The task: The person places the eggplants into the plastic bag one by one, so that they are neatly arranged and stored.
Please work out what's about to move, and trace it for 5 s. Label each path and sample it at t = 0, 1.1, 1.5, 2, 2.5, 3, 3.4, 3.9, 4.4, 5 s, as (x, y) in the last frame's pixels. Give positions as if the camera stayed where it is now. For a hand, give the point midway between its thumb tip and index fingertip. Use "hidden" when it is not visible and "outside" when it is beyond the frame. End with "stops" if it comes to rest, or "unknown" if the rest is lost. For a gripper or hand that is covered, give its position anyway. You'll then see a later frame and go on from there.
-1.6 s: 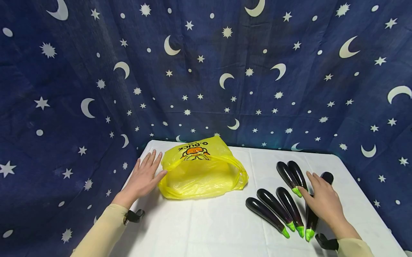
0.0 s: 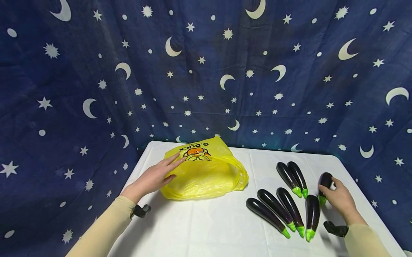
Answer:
purple eggplant with green stem: (324, 186) (325, 187) (324, 186) (324, 186) (325, 186) (327, 178) (322, 171) (305, 165) (291, 163) (272, 164)
left hand: (180, 169) (181, 167) (182, 165) (182, 165) (182, 163) stops
right hand: (332, 181) (333, 184) (331, 185) (331, 184) (332, 184) (336, 177) (328, 169) (311, 163) (298, 161) (278, 162)

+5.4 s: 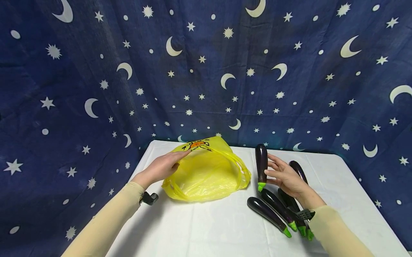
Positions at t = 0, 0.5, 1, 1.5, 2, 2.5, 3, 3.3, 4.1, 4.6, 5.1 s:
purple eggplant with green stem: (261, 166) (247, 167) (230, 172) (215, 174) (205, 175) (197, 173) (192, 170) (191, 170) (184, 170) (181, 172) (179, 174)
right hand: (267, 163) (252, 165) (235, 168) (218, 170) (209, 171) (200, 168) (195, 166) (193, 166) (187, 167) (183, 170) (185, 170)

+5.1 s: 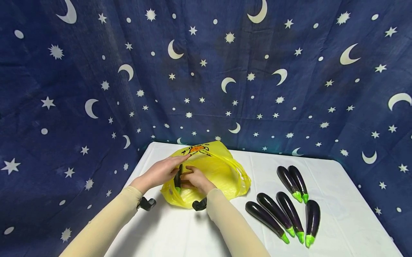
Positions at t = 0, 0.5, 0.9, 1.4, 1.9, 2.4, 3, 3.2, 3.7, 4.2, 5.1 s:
right hand: (184, 173) (188, 171) (191, 173) (198, 176) (211, 177) (236, 169) (266, 162) (278, 161) (295, 163) (302, 167) (309, 174)

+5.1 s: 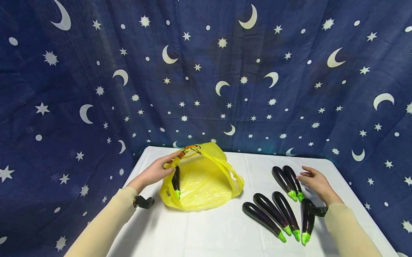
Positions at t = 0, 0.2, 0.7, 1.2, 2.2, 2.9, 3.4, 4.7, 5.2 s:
purple eggplant with green stem: (294, 181) (294, 181) (294, 181) (293, 181) (294, 180) (293, 181) (294, 181) (297, 175) (296, 169)

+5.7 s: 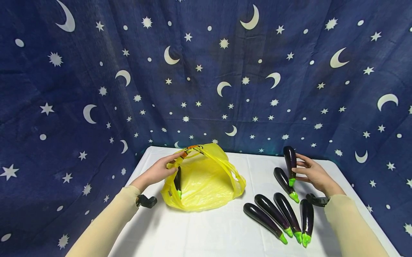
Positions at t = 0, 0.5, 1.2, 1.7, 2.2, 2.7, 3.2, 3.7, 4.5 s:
purple eggplant with green stem: (291, 164) (283, 162) (268, 162) (255, 164) (245, 166) (236, 169) (227, 172) (214, 178) (200, 182)
right hand: (296, 162) (289, 161) (273, 160) (261, 162) (251, 163) (242, 165) (232, 169) (219, 175) (203, 178)

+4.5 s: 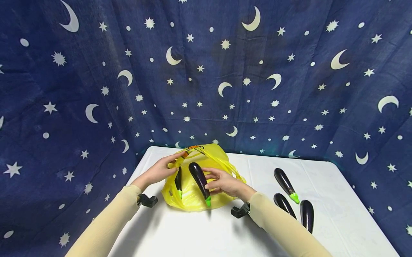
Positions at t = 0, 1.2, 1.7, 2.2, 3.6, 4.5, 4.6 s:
purple eggplant with green stem: (201, 182) (193, 175) (189, 174) (188, 177) (184, 180) stops
right hand: (204, 178) (195, 172) (192, 172) (190, 174) stops

